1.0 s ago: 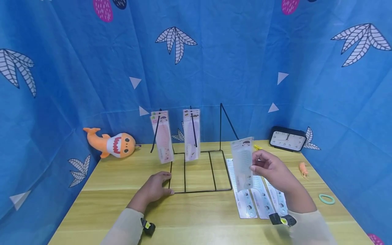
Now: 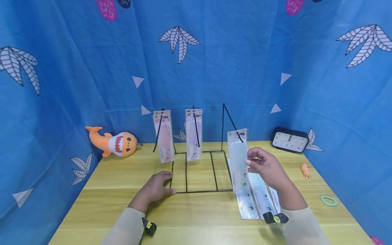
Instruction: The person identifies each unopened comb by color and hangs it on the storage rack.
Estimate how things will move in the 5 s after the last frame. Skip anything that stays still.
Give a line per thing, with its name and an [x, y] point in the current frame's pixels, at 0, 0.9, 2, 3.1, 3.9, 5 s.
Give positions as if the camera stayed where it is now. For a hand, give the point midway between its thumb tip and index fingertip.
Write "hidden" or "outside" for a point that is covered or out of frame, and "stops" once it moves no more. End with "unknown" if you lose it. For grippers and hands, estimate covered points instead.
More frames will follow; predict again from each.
packaged light blue comb: [238, 160] [228, 138] [224, 130] stops
packaged light blue comb: [275, 195] [275, 195] [275, 195] [275, 195] [278, 185] [283, 162]
right hand: [247, 158] [235, 136] [231, 131] [278, 175] [283, 184] [288, 167]

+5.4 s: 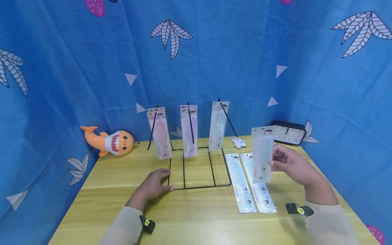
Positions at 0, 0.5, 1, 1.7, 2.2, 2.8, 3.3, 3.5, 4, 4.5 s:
packaged light blue comb: [262, 154] [245, 160] [238, 159] [229, 142] [222, 133] [221, 130] stops
right hand: [270, 160] [254, 163] [248, 162] [237, 147] [230, 137] [229, 135] [228, 136] [229, 137] [244, 157] [256, 173]

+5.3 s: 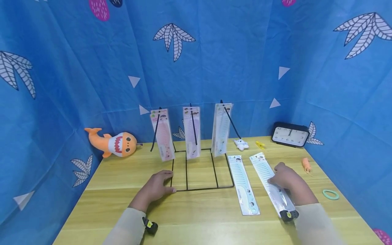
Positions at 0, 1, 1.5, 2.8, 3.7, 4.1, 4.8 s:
packaged light blue comb: [271, 184] [272, 157] [257, 157] [237, 161] [228, 140] [226, 136] [225, 134]
right hand: [274, 174] [278, 156] [264, 158] [246, 160] [238, 138] [236, 137] [235, 134]

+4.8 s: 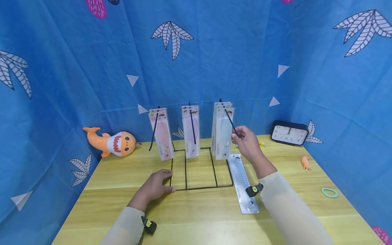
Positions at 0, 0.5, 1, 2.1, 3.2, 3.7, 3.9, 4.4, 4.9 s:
packaged light blue comb: [242, 183] [242, 183] [242, 183] [247, 181] [247, 180] [249, 181] [252, 182] [258, 178] [259, 156]
right hand: [234, 133] [242, 153] [244, 182] [252, 184] [253, 180] [255, 181] [256, 184] [262, 177] [266, 163]

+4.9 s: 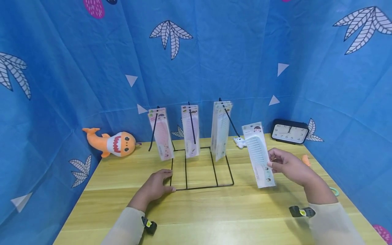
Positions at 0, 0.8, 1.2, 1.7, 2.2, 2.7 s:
packaged light blue comb: [259, 155] [241, 161] [237, 158] [230, 144] [225, 138] [224, 136]
right hand: [267, 162] [250, 168] [246, 164] [239, 150] [232, 145] [233, 145]

